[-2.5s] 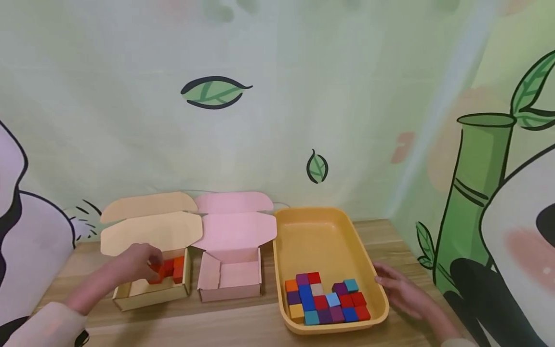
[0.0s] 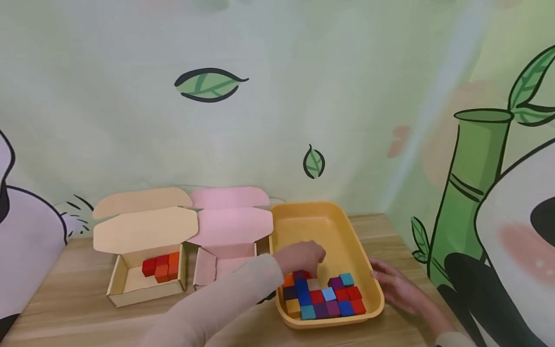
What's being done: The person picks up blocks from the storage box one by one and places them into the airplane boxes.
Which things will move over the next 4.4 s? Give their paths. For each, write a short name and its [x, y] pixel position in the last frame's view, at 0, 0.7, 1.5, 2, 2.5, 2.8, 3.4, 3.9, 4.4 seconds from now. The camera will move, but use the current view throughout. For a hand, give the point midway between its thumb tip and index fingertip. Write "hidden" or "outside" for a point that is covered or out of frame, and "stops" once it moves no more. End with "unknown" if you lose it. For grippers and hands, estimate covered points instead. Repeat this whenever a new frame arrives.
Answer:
red cube block: [310, 276] [311, 275] [318, 262] [320, 247] [300, 228] [274, 224] [217, 227] [162, 250] [133, 270]
left hand: [309, 263] [308, 265] [317, 254] [315, 245] [298, 229] [274, 225] [222, 229] [170, 251] [144, 260]

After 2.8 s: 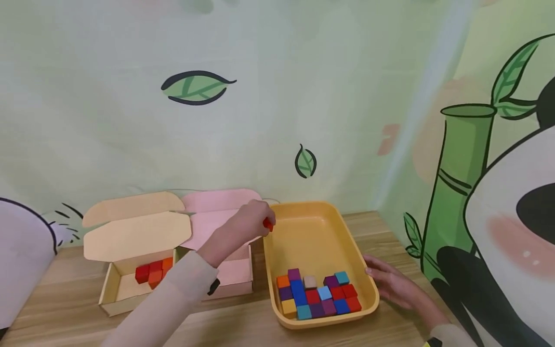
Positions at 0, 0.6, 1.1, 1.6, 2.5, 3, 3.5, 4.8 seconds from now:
red cube block: [268, 225] [211, 230] [154, 256] [126, 278] [134, 274] [137, 274] hidden [130, 274]
left hand: [268, 226] [216, 232] [163, 257] [137, 267] [146, 263] [146, 263] [175, 254] [297, 266]

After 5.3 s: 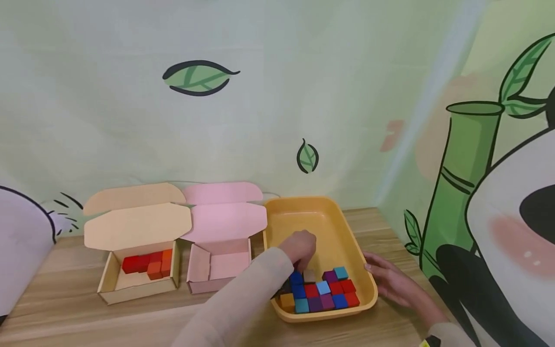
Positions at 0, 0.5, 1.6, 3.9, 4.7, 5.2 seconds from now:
purple cube block: [296, 267] [301, 257] [270, 223] [141, 269] [141, 271] hidden
left hand: [296, 259] [299, 248] [270, 227] [150, 260] [157, 262] unknown

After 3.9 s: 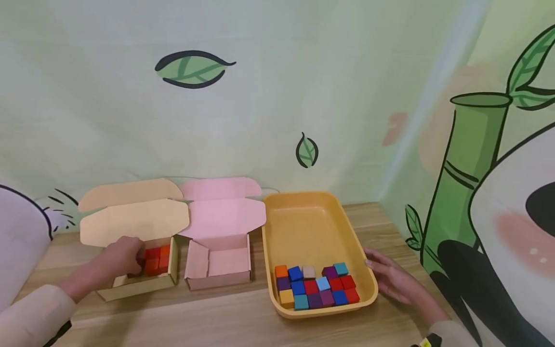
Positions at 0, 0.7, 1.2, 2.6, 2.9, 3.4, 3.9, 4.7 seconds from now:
teal cube block: [341, 269] [341, 269] [341, 269] hidden [347, 269] [342, 267] [339, 251] [325, 222]

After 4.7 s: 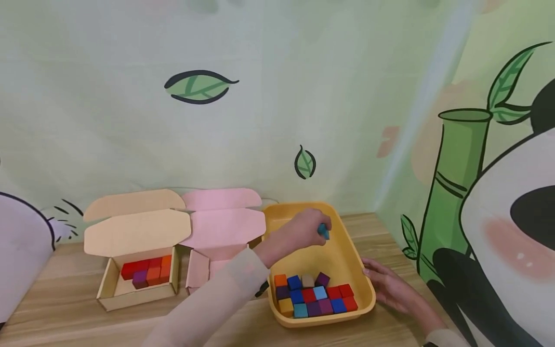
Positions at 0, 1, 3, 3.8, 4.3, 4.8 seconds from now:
teal cube block: [323, 231] [231, 238] [129, 280] [130, 280] [128, 281] [126, 282]
left hand: [320, 232] [233, 238] [140, 271] [142, 267] unknown

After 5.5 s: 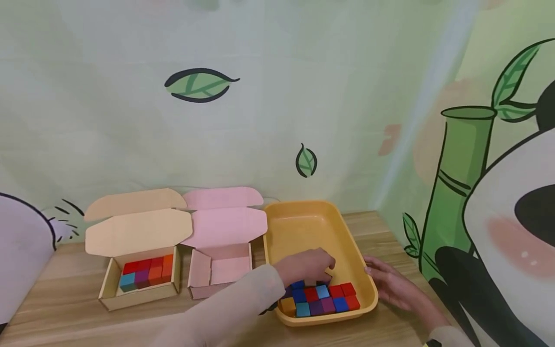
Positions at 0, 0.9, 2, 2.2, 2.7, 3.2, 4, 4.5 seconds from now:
dark purple cube block: [324, 279] [324, 280] [322, 279] [321, 279] [327, 267] [331, 244] [296, 232] [223, 240]
left hand: [323, 268] [323, 275] [320, 273] [320, 274] [323, 265] [326, 244] [295, 231] [228, 239]

